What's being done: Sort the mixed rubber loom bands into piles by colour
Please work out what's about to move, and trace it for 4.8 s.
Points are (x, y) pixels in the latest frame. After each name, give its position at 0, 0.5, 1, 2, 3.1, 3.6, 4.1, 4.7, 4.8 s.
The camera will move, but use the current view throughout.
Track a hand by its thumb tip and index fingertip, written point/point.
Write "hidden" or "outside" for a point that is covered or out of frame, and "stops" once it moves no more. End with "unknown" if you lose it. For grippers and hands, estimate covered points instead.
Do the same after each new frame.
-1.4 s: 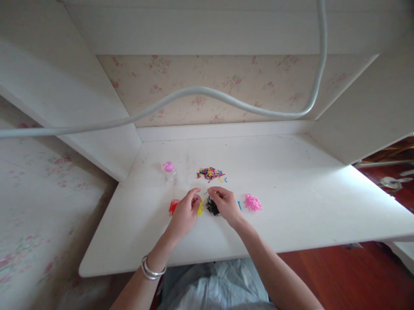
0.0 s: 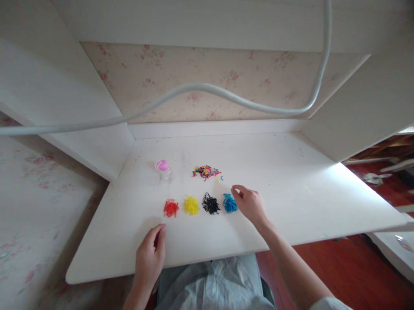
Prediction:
blue loom band: (222, 177) (225, 180) (234, 201) hidden hidden hidden hidden hidden hidden
left hand: (164, 231)/(165, 227) (166, 230)/(167, 225) (177, 224)/(178, 220) (215, 181)/(214, 181) (175, 202)/(174, 201) (150, 227)/(150, 223) (150, 227)/(151, 223) stops
right hand: (233, 190)/(231, 189) (229, 181)/(227, 182) (237, 201)/(233, 204) (243, 219)/(238, 216) (242, 219)/(238, 217) (211, 191)/(210, 191) (206, 180)/(208, 183) (176, 204)/(179, 209) (174, 203)/(178, 208)

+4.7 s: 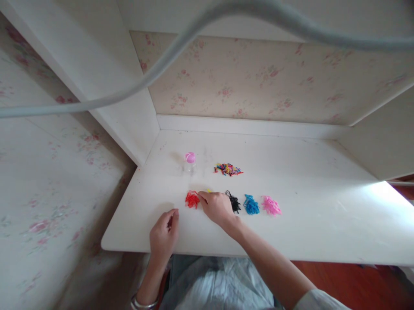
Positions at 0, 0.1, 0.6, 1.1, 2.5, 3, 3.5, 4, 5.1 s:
left hand: (176, 215)/(177, 212) (177, 215)/(178, 212) (178, 215)/(179, 212) (214, 184)/(213, 184) (189, 193)/(189, 193) (195, 215)/(193, 212) (195, 216)/(193, 214) (197, 216)/(196, 215) (198, 217)/(199, 217)
right hand: (201, 196)/(202, 202) (199, 195)/(200, 200) (229, 202)/(224, 203) (255, 220)/(249, 218) (254, 224)/(249, 221) (256, 200)/(251, 200) (245, 173)/(243, 172) (248, 182)/(245, 186) (241, 218)/(236, 222)

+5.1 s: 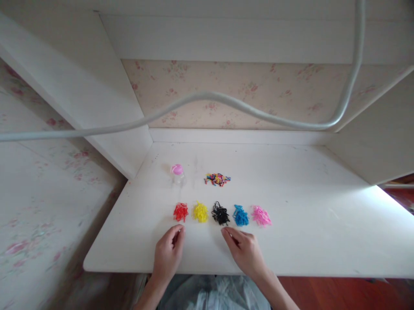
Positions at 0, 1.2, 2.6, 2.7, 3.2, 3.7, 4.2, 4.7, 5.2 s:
left hand: (183, 231)/(185, 231) (203, 183)/(202, 184) (164, 223)/(165, 220) (164, 222)/(165, 219) (165, 222)/(167, 218) (169, 221)/(170, 218) (177, 222)/(178, 219) (217, 188)/(213, 188) (213, 185)/(212, 184)
right hand: (226, 231)/(223, 235) (234, 242)/(230, 243) (206, 187)/(207, 187) (206, 185)/(207, 186) (209, 184)/(208, 186) (228, 211)/(225, 214) (234, 222)/(230, 219) (253, 228)/(247, 225) (253, 228)/(247, 226)

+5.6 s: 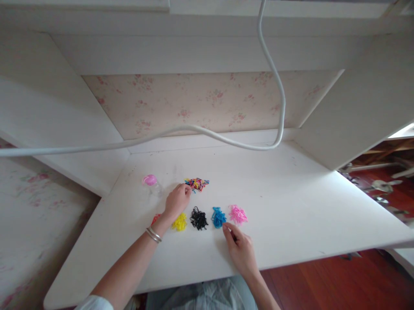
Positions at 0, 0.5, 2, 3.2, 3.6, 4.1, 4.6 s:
left hand: (190, 190)/(189, 190) (195, 211)/(196, 216) (179, 244)/(174, 259) (178, 244)/(173, 258) (180, 243)/(174, 258) (190, 205)/(189, 211) (194, 191)/(193, 193)
right hand: (226, 228)/(222, 227) (226, 229)/(221, 228) (200, 190)/(202, 191) (177, 219)/(176, 226) (216, 240)/(230, 255) (214, 237)/(227, 252) (214, 234)/(226, 249)

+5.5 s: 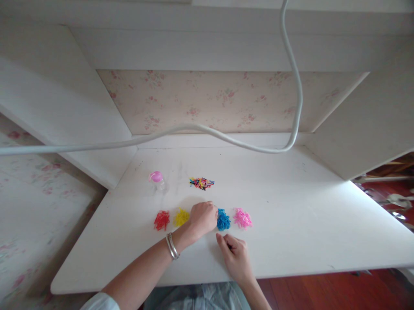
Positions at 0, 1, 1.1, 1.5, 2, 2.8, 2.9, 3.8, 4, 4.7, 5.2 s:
left hand: (216, 211)/(215, 216) (163, 238)/(167, 235) (162, 238)/(166, 235) (163, 239)/(168, 235) (165, 240)/(168, 238) (185, 214)/(188, 214) (190, 207)/(192, 209) (202, 190)/(201, 191) (203, 191)/(201, 191) (199, 188)/(197, 189) (200, 218)/(199, 221)
right hand: (219, 237)/(228, 254) (195, 194)/(197, 197) (193, 190)/(195, 192) (192, 187)/(195, 190) unknown

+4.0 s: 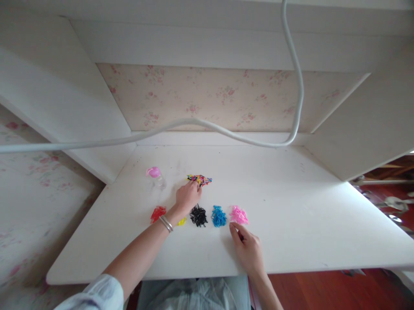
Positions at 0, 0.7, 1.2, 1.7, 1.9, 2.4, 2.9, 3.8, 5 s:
black loom band: hidden (205, 191) (205, 191) (205, 191) (205, 191) (204, 190) (198, 203) hidden hidden
left hand: (200, 187)/(198, 188) (196, 184)/(195, 186) (196, 213)/(196, 216) (164, 230)/(167, 227) (153, 236)/(155, 231) (154, 234)/(158, 233) (156, 234)/(160, 235) (197, 191)/(197, 191) (146, 234)/(149, 231)
right hand: (233, 227)/(229, 227) (232, 227)/(228, 227) (232, 229)/(228, 229) (216, 206)/(214, 206) (210, 198)/(209, 193) (208, 190)/(208, 193) (200, 201)/(199, 205) (216, 231)/(211, 231) (206, 216)/(204, 216)

